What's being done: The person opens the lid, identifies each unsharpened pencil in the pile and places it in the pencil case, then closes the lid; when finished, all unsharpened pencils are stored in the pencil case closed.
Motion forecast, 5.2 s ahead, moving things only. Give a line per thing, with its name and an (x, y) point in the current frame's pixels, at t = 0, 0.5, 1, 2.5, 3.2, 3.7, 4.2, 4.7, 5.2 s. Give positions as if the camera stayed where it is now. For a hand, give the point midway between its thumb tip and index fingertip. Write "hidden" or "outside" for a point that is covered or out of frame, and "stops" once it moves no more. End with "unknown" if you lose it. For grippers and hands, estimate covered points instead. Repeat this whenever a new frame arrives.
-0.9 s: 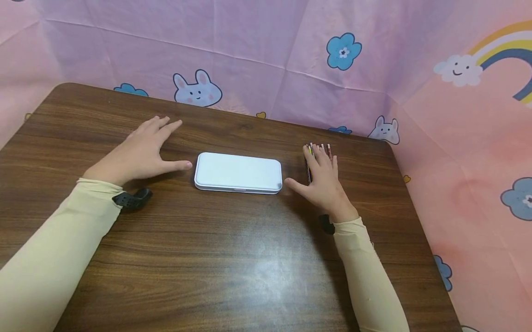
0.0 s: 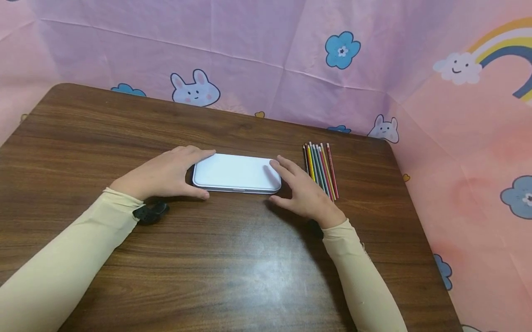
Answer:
white pencil case: (237, 174) (237, 176) (239, 178) (238, 178) (240, 176) (242, 168) (243, 164) stops
left hand: (204, 173) (206, 174) (207, 176) (209, 175) (202, 166) (201, 160) (203, 169) stops
right hand: (262, 180) (263, 187) (262, 187) (258, 182) (262, 175) (274, 141) (274, 143) (280, 148) (327, 170)

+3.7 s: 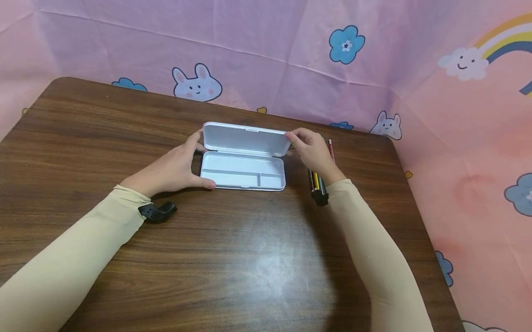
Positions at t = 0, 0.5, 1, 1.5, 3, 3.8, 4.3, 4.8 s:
red striped pencil: (336, 168) (336, 168) (336, 168) (336, 168) (327, 146) (250, 145) (244, 161) (243, 167)
left hand: (203, 156) (205, 165) stops
right hand: (277, 138) (276, 140) (282, 144) (329, 167) (321, 157) (259, 154) (254, 164) (249, 168)

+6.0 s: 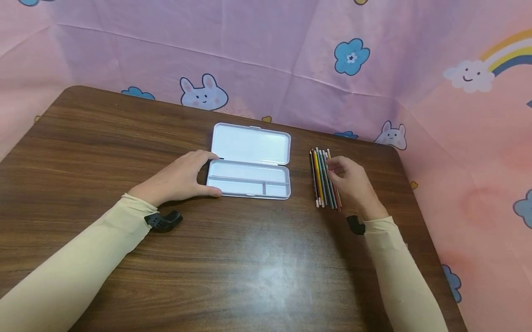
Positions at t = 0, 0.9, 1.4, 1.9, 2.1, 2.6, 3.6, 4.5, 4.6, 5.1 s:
yellow striped pencil: (335, 178) (339, 179) (344, 180) (329, 160) (293, 160) (251, 164) (246, 177) stops
right hand: (318, 168) (333, 187) (341, 191) (328, 178) (298, 174) (266, 171) (253, 176) (325, 166) (326, 171) (324, 175)

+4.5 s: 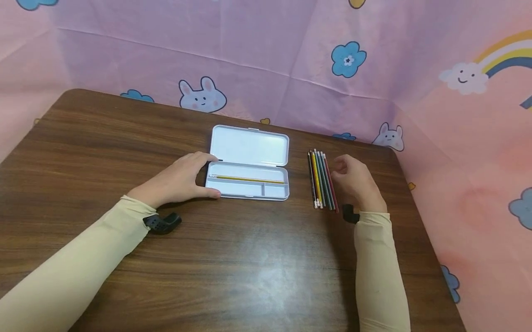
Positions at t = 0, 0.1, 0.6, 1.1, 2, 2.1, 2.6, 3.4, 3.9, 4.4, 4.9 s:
red pencil with white eraser: (332, 183) (332, 183) (332, 183) (335, 183) (332, 150) (321, 145) (249, 164) (245, 173) stops
right hand: (324, 167) (324, 172) (323, 176) (324, 176) (325, 158) (316, 154) (254, 169) (241, 173) (241, 174) (300, 165) (320, 182)

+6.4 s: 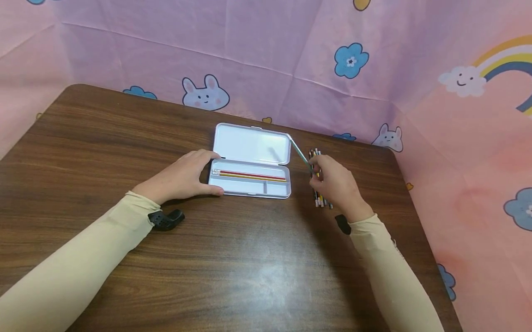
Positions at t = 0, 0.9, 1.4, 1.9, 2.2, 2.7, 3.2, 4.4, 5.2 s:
teal pencil: (306, 160) (248, 170) stops
green pencil: (326, 180) (326, 180) (326, 180) (326, 180) (326, 180) (327, 179) (333, 180) (248, 166) (249, 168)
right hand: (304, 171) (251, 170) (247, 172) (293, 165) (319, 178) (320, 181) (327, 183) (255, 169) (249, 169)

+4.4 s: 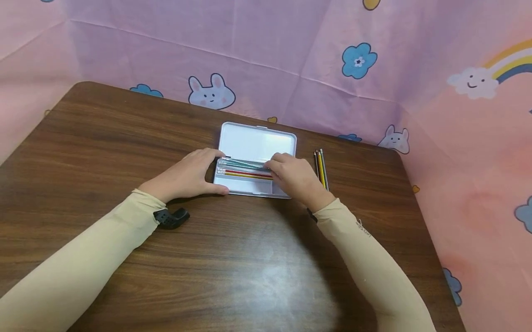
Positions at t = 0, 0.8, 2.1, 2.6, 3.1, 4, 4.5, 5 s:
green pencil: (326, 177) (326, 177) (328, 177) (334, 179) (336, 178) (253, 167) stops
right hand: (260, 169) (254, 169) (320, 183) (327, 186) (330, 186) (267, 170) (261, 167) (269, 169)

